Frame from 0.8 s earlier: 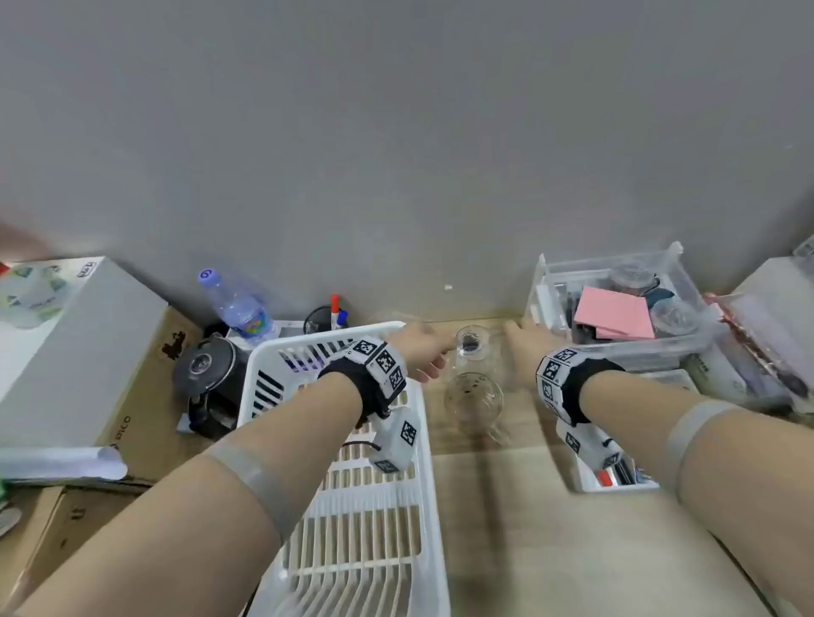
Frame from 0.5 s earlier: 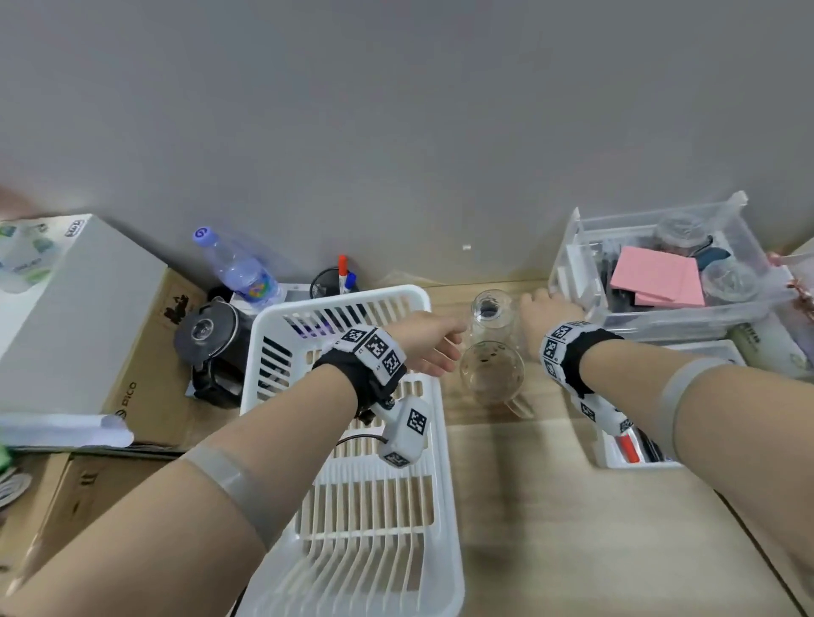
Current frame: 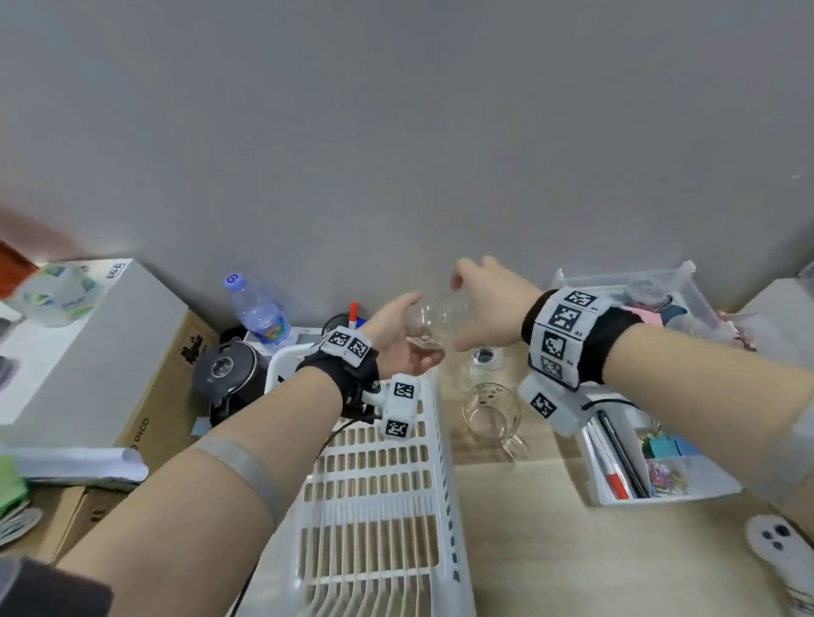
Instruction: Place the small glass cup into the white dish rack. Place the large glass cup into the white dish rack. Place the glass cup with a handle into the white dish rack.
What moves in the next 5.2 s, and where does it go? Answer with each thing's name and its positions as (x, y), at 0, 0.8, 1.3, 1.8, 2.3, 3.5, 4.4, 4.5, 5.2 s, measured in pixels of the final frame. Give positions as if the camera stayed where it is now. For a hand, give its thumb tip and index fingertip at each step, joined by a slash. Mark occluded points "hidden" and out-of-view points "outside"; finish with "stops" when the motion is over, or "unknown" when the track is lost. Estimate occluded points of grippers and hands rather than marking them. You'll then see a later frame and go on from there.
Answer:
small clear glass cup: (432, 323) (324, 383) (314, 376) (315, 382) (318, 391) (318, 391) (318, 391) hidden hidden
large clear glass cup: (485, 364) (483, 359) (482, 356) (478, 309) (385, 344) (362, 390) (350, 393) stops
decorated glass cup with handle: (492, 415) (492, 415) (492, 415) (492, 415) hidden (486, 411) (387, 350) (382, 363) (405, 399)
left hand: (430, 301)/(440, 340) (340, 396)/(310, 380) (334, 387)/(297, 384) (350, 352)/(335, 353) (370, 321)/(366, 328) (377, 382)/(344, 359) (377, 316)/(369, 324) (378, 329)/(357, 335) (415, 371)/(386, 367)
right hand: (454, 346)/(458, 289) (445, 365)/(441, 352) (472, 356)/(513, 334) (491, 294)/(510, 283) (402, 319)/(399, 322) (467, 432)/(489, 387) (388, 317)/(381, 326) (383, 324)/(388, 331) (430, 377)/(430, 363)

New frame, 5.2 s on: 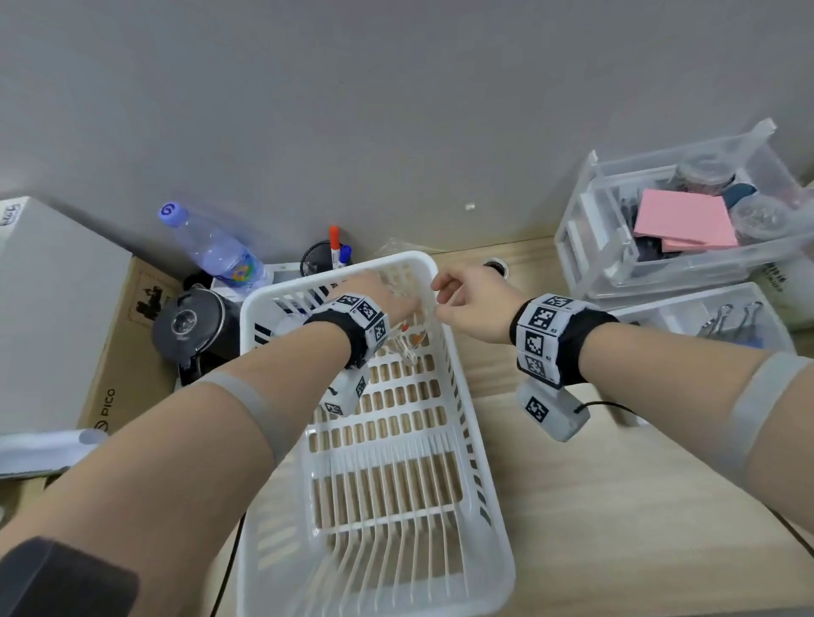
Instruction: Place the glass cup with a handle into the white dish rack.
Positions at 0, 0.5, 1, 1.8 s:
decorated glass cup with handle: (407, 333) (411, 328) (378, 322) (381, 322)
left hand: (416, 300)/(380, 300) (395, 289)/(386, 298) (321, 330)/(307, 299) (345, 335)/(332, 296)
right hand: (436, 308)/(434, 290) (426, 312)/(416, 305) (413, 339)/(385, 303) (416, 326)/(389, 290)

